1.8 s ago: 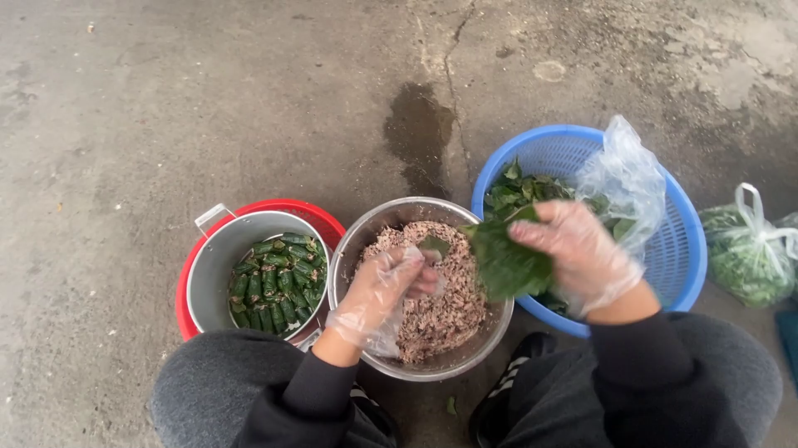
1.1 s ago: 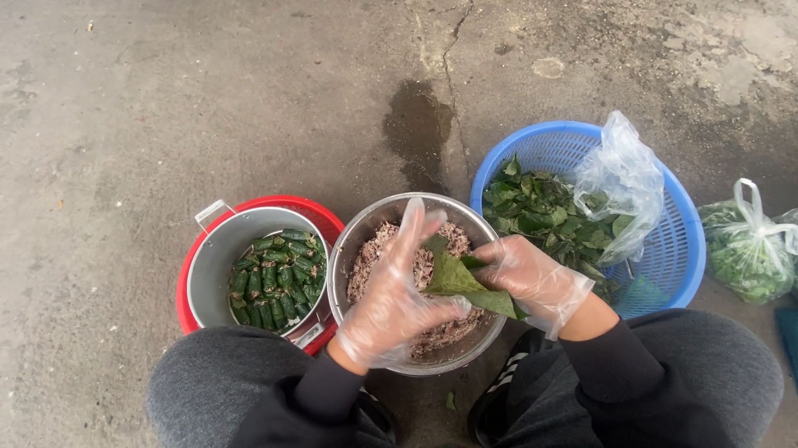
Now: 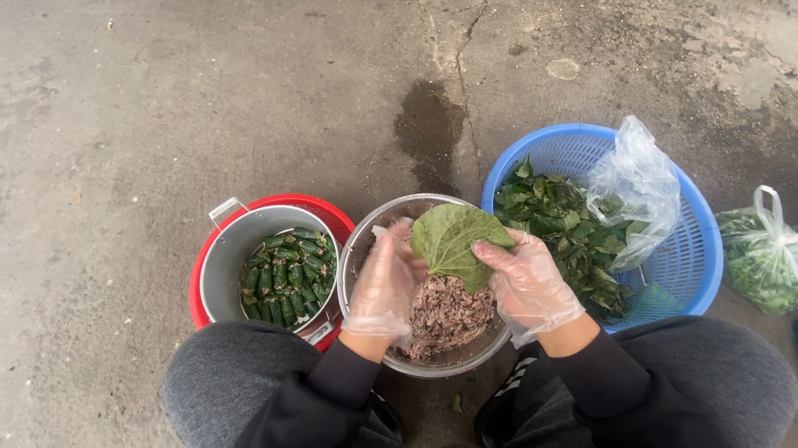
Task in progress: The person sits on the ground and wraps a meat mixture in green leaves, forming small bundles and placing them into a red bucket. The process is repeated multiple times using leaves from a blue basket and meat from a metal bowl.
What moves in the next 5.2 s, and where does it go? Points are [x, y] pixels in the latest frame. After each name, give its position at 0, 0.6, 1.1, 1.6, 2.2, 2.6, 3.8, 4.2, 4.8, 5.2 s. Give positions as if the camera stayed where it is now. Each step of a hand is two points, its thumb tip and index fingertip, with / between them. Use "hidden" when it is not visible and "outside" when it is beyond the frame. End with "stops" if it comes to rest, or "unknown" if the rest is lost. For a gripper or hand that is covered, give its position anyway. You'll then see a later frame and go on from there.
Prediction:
large green wrapping leaf: [458, 243] [438, 253] [416, 252] [368, 249] [355, 246] [348, 247] [368, 243] [369, 243] [370, 243] [383, 250]
left hand: [399, 228]/[413, 222] [439, 253]/[452, 253] [433, 247]/[447, 260] [370, 232]/[382, 232] [348, 246]/[350, 251] [348, 233]/[352, 239] [370, 234]/[370, 233] [369, 237]/[365, 231] [365, 233]/[365, 221] [389, 247]/[387, 233]
right hand: [464, 248]/[473, 232] [466, 262]/[464, 254] [443, 285]/[427, 249] [477, 288]/[475, 275] [398, 353]/[384, 342] [403, 359]/[415, 359] [460, 248]/[464, 273] [446, 274]/[448, 258] [459, 242]/[441, 258] [455, 310]/[465, 295]

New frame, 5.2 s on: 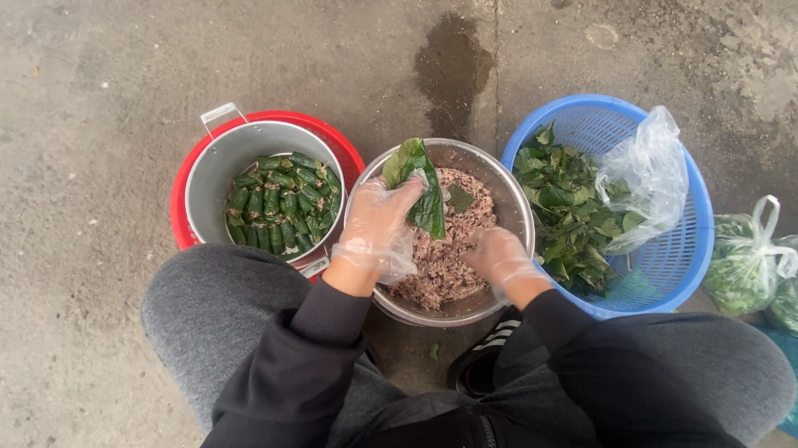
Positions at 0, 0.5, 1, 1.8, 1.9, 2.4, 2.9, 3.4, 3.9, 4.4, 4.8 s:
large green wrapping leaf: [418, 185] [426, 184] [428, 192] [430, 205] [432, 203] [449, 219] [461, 219] [465, 210] [462, 201] [460, 209] [460, 213]
portion of minced meat: [494, 233] [510, 239] [495, 243] [500, 209] [519, 209] [487, 225] [485, 231] [492, 231] [491, 230] [486, 225] [477, 227]
left hand: [427, 183]/[424, 168] [437, 176]/[430, 164] [452, 190]/[444, 179] [420, 203]/[410, 199] [432, 201]/[426, 200] [453, 209]/[445, 212] [466, 206]/[458, 219] [497, 212]/[480, 203] [503, 218]/[475, 198] [498, 226]/[470, 206] [481, 229]/[463, 215]
right hand: [459, 262]/[470, 249] [492, 217]/[498, 218] [478, 215]/[475, 216] [498, 200]/[492, 187] [520, 187]/[507, 186] [483, 241]/[464, 181] [482, 239]/[468, 199] [470, 237]/[471, 215] [469, 240]/[477, 215] [478, 231]/[480, 221] [491, 233]/[483, 234]

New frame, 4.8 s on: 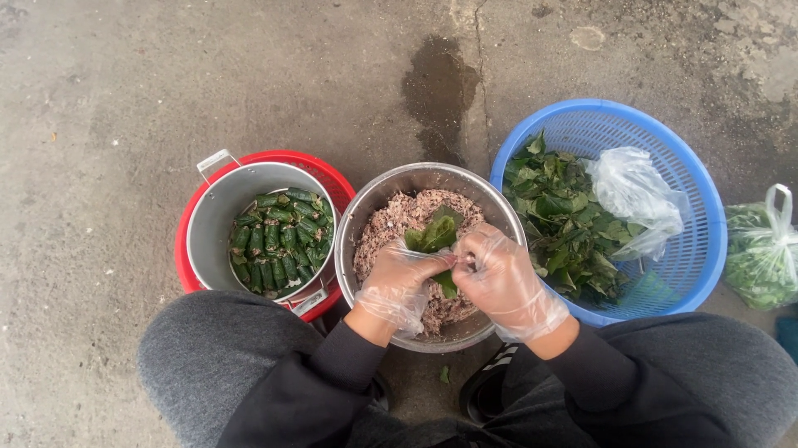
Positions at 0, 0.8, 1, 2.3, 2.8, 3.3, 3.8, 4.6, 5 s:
large green wrapping leaf: [438, 241] [433, 237] [435, 244] [431, 231] [442, 230] [444, 238] [447, 239] [446, 236] [455, 238]
portion of minced meat: [452, 255] [438, 258] [437, 267] [437, 254] hidden hidden hidden hidden hidden
left hand: [458, 256]/[443, 241] [439, 227]/[442, 231] [436, 237]/[437, 234] [446, 229]/[448, 227] [464, 236]/[462, 239] [448, 247]/[442, 237] [440, 245]/[444, 241] [450, 249]/[448, 239] [452, 254]/[446, 246]
right hand: [466, 260]/[457, 263] [478, 250]/[464, 227] [461, 271]/[439, 247] [464, 269]/[441, 261] [465, 241]/[467, 235] [452, 257]/[450, 244] [451, 256]/[461, 238] [456, 255]/[464, 241] [460, 252]/[472, 248]

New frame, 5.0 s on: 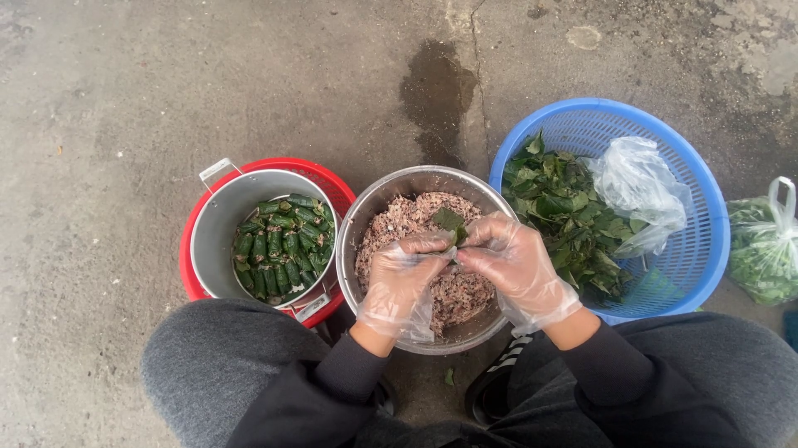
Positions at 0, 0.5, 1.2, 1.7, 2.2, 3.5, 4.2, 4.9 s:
large green wrapping leaf: [455, 239] [450, 241] [454, 250] [438, 269] [327, 226] [314, 263] hidden hidden
left hand: [452, 255]/[447, 247] [458, 255]/[455, 246] [453, 256]/[449, 246] [446, 267]/[442, 250] [328, 222]/[329, 202] [320, 260]/[318, 258] [305, 280]/[300, 282] [362, 206]/[344, 226]
right hand: [460, 253]/[472, 249] [461, 252]/[466, 245] [459, 255]/[456, 239] [456, 253]/[437, 233] [450, 262]/[438, 221] [446, 243]/[438, 226] [469, 260]/[460, 238] [659, 193]/[651, 197]

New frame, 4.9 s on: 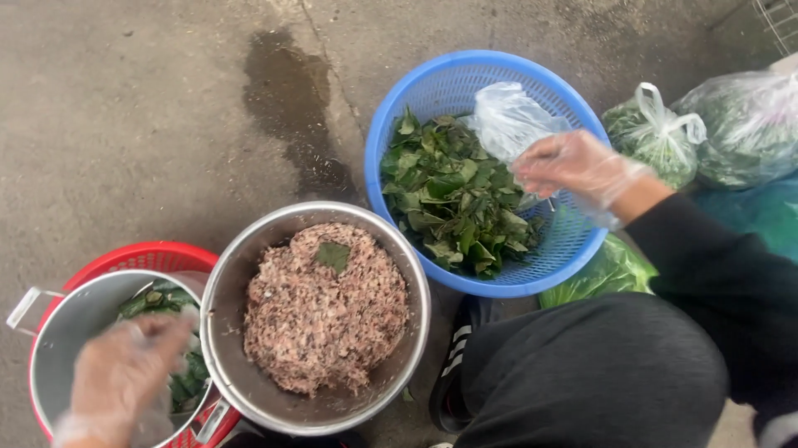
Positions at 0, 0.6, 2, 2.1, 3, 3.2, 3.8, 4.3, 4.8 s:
crinkled green wrapping leaf: hidden [498, 190] [331, 342] [336, 327] [288, 339] [283, 332] [326, 308] [315, 300] [298, 308]
left hand: [196, 310]/[192, 334] [294, 296]/[290, 286] [282, 344]/[280, 322] [288, 342]/[300, 316] [251, 283]/[276, 279] [249, 288]/[264, 287] [206, 272]/[268, 269] [244, 297]/[301, 277] [239, 294]/[241, 299]
right hand: [517, 171]/[514, 172] [506, 193]/[506, 190] [363, 312]/[350, 301] [386, 277]/[355, 274] [296, 363]/[281, 327] [283, 361]/[298, 360] [337, 305]/[329, 269] [335, 308]/[322, 268] [341, 289]/[349, 285]

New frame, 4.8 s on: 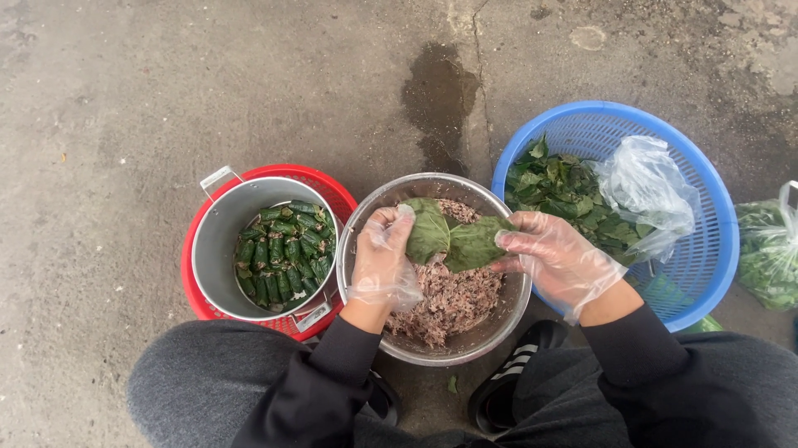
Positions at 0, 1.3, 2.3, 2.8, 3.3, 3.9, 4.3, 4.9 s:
crinkled green wrapping leaf: [451, 238] [448, 234] [426, 227] [406, 215] [459, 234] [452, 231] [461, 259] [408, 238]
small dark green leaf scrap: hidden hidden [497, 239] [457, 253] [456, 261] stops
left hand: [412, 210]/[408, 216] [433, 227]/[419, 209] [424, 245]/[391, 205] [420, 232]/[381, 189] [421, 224]/[415, 216] [456, 245]/[451, 220] [472, 260]/[461, 205] [417, 234]/[408, 209]
right hand: [493, 234]/[499, 234] [480, 232]/[484, 238] [505, 224]/[513, 224] [468, 227]/[459, 260] [484, 240]/[491, 229] [453, 294]/[446, 267] [455, 236]/[448, 237] [475, 253]/[466, 244]

